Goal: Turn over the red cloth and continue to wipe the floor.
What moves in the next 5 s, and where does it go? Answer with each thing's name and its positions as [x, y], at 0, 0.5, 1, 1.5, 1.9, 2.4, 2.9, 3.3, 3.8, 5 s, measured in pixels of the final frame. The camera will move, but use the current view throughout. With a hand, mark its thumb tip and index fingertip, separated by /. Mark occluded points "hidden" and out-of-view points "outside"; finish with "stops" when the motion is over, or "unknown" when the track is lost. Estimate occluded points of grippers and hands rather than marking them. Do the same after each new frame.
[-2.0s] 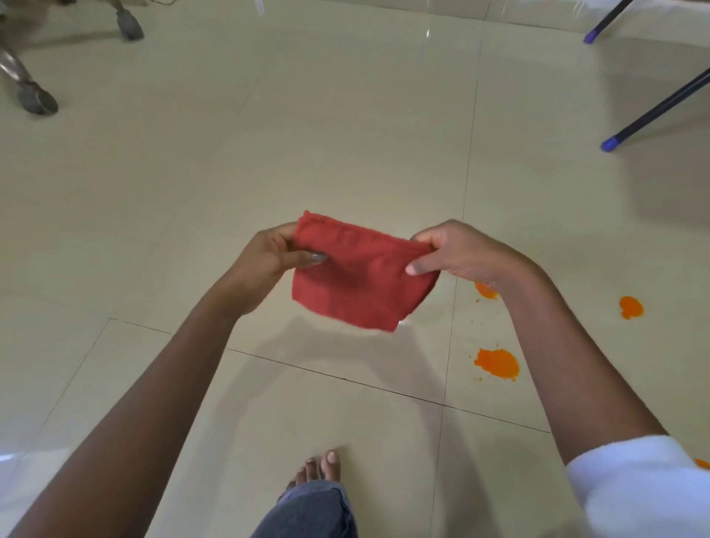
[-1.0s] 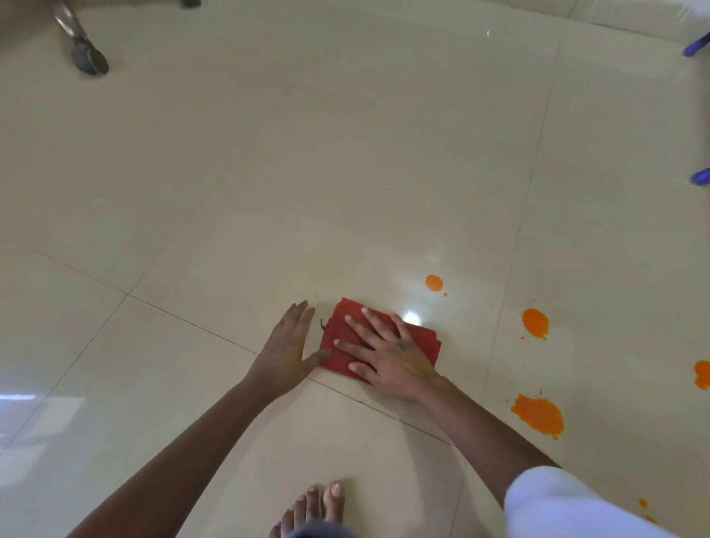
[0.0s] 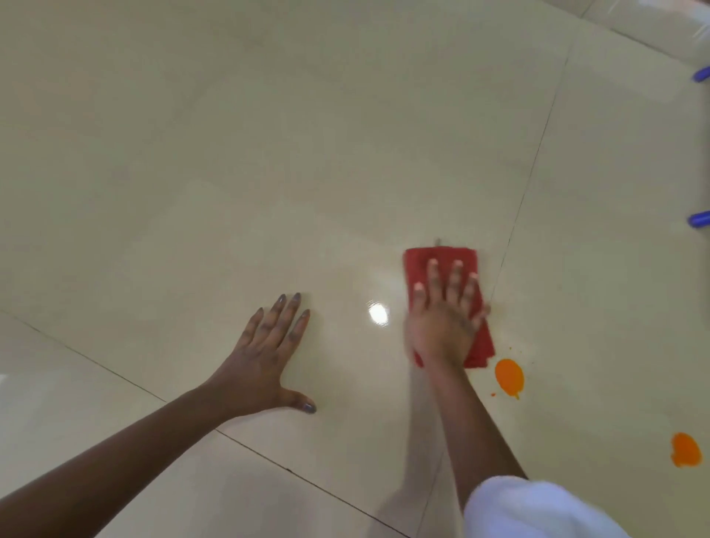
red cloth: [447, 307] [442, 320] [355, 240] [316, 230] [280, 227] [397, 424] [415, 512] outside [565, 531] [499, 366]
left hand: [321, 405]/[307, 310] [303, 363]/[280, 285] [283, 324]/[260, 255] [212, 334]/[175, 269] [215, 346]/[174, 272] [247, 415]/[232, 338] [293, 501]/[293, 405] [391, 468]/[384, 401] [439, 445]/[431, 372] [447, 376]/[433, 286]
right hand: [423, 288]/[438, 262] [417, 291]/[441, 268] [324, 214]/[336, 189] [283, 209]/[287, 184] [239, 209]/[242, 184] [356, 401]/[357, 360] [374, 479]/[379, 432] [456, 513]/[467, 466] [535, 476]/[552, 440] [472, 335]/[473, 304]

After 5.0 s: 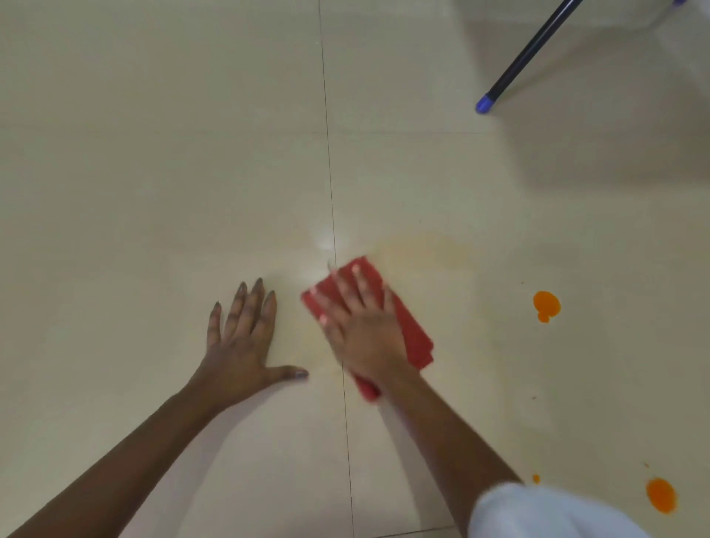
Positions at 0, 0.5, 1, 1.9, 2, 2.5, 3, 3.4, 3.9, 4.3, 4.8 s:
red cloth: [367, 327] [346, 310] [358, 335] [411, 494] [466, 458] [560, 467] [578, 434] [573, 533] [573, 530] outside outside
left hand: [308, 372]/[270, 290] [301, 349]/[270, 283] [299, 353]/[261, 270] [320, 464]/[289, 374] [337, 465]/[307, 377] [415, 525]/[397, 412] [461, 519]/[440, 409] [459, 517]/[433, 410] [484, 535]/[464, 392] [561, 512]/[554, 400] [590, 516]/[560, 398]
right hand: [329, 315]/[319, 284] [304, 301]/[292, 275] [315, 329]/[302, 303] [362, 480]/[350, 436] [424, 430]/[420, 386] [521, 427]/[523, 386] [543, 395]/[545, 360] [537, 483]/[537, 442] [536, 483]/[536, 442] [687, 475]/[699, 446] [708, 466]/[709, 436]

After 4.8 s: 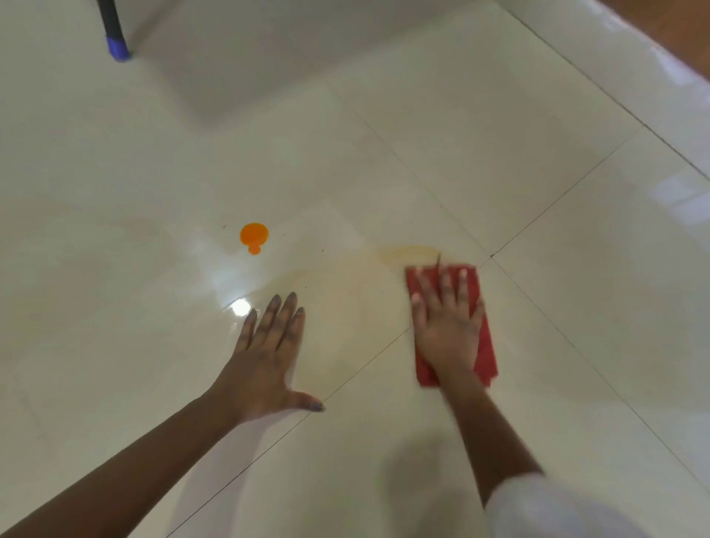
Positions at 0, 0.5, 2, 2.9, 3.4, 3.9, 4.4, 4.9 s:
red cloth: [450, 326] [494, 307] [397, 302] [437, 290] [402, 255] [385, 250] [362, 262] [319, 252]
left hand: [329, 400]/[299, 312] [370, 372]/[340, 293] [309, 349]/[301, 301] [332, 334]/[334, 264] [337, 337]/[339, 260] [315, 316]/[303, 252] [221, 308]/[196, 237] [195, 302]/[160, 230]
right hand: [417, 297]/[420, 271] [464, 277]/[470, 252] [370, 286]/[369, 252] [413, 271]/[428, 244] [372, 246]/[370, 217] [356, 240]/[348, 216] [336, 253]/[336, 227] [291, 243]/[295, 217]

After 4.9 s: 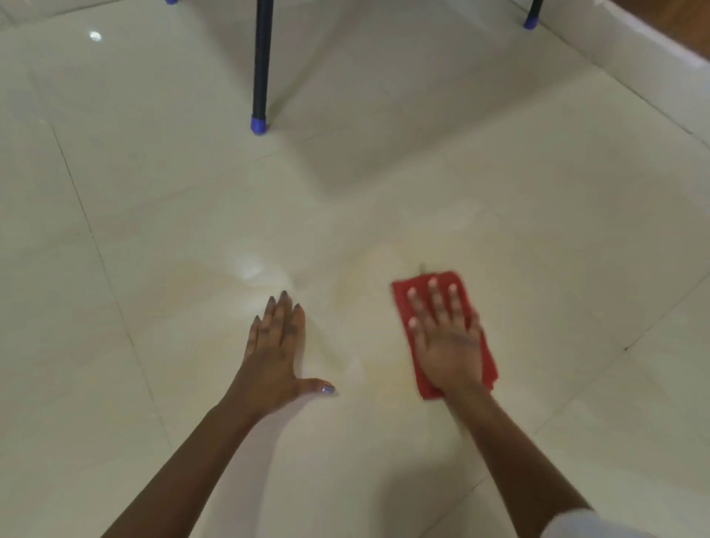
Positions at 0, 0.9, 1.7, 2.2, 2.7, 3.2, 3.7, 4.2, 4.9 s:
red cloth: [444, 334] [402, 400] [315, 488] [386, 455] [382, 361] [340, 239] [323, 221] [263, 297] [175, 226]
left hand: [339, 387]/[298, 303] [295, 413]/[256, 331] [250, 504]/[210, 420] [287, 474]/[256, 394] [274, 396]/[239, 336] [246, 358]/[209, 311] [219, 354]/[175, 308] [148, 380]/[88, 326] [69, 403]/outside
right hand: [417, 323]/[417, 293] [367, 397]/[359, 364] [274, 502]/[261, 460] [349, 453]/[344, 412] [344, 361]/[349, 325] [308, 232]/[312, 206] [287, 217]/[287, 192] [226, 312]/[224, 292] [132, 231]/[128, 205]

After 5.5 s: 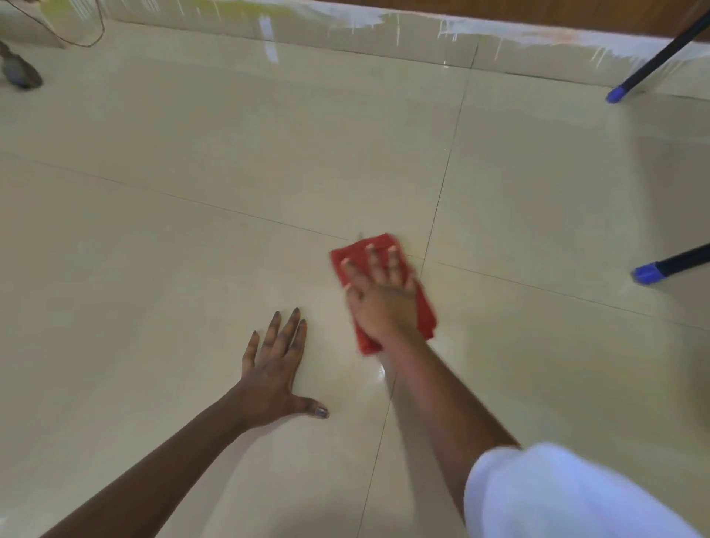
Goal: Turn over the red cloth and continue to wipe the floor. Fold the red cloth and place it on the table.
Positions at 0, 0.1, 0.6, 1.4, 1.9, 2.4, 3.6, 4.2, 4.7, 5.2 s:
red cloth: [384, 293] [359, 331] [388, 427] [342, 248] [300, 275] [419, 353] outside outside hidden hidden
left hand: [331, 417]/[295, 315] [332, 418]/[299, 314] [250, 425]/[233, 330] [285, 359]/[248, 277] [284, 361]/[236, 272] [270, 451]/[244, 364] outside/[392, 487] outside unknown
right hand: [351, 281]/[350, 255] [324, 322]/[319, 294] [341, 407]/[337, 371] [309, 237]/[311, 214] [263, 272]/[255, 253] [381, 339]/[381, 307] outside outside unknown

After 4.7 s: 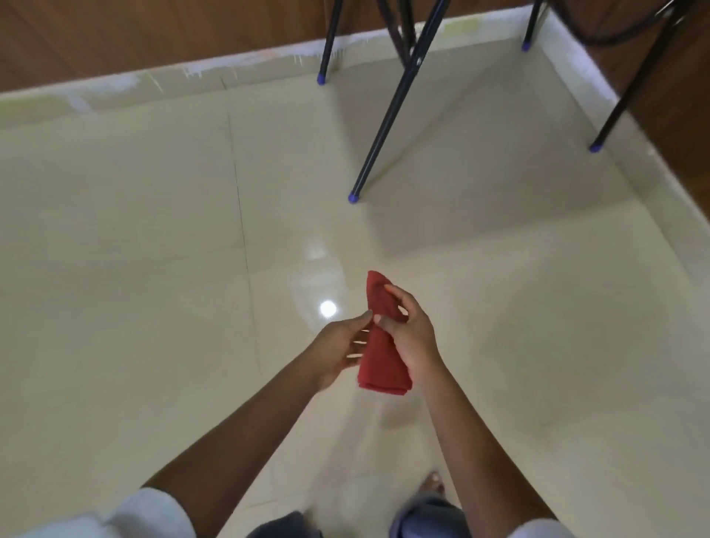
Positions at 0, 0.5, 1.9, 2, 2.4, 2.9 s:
red cloth: [385, 336] hidden hidden hidden outside outside

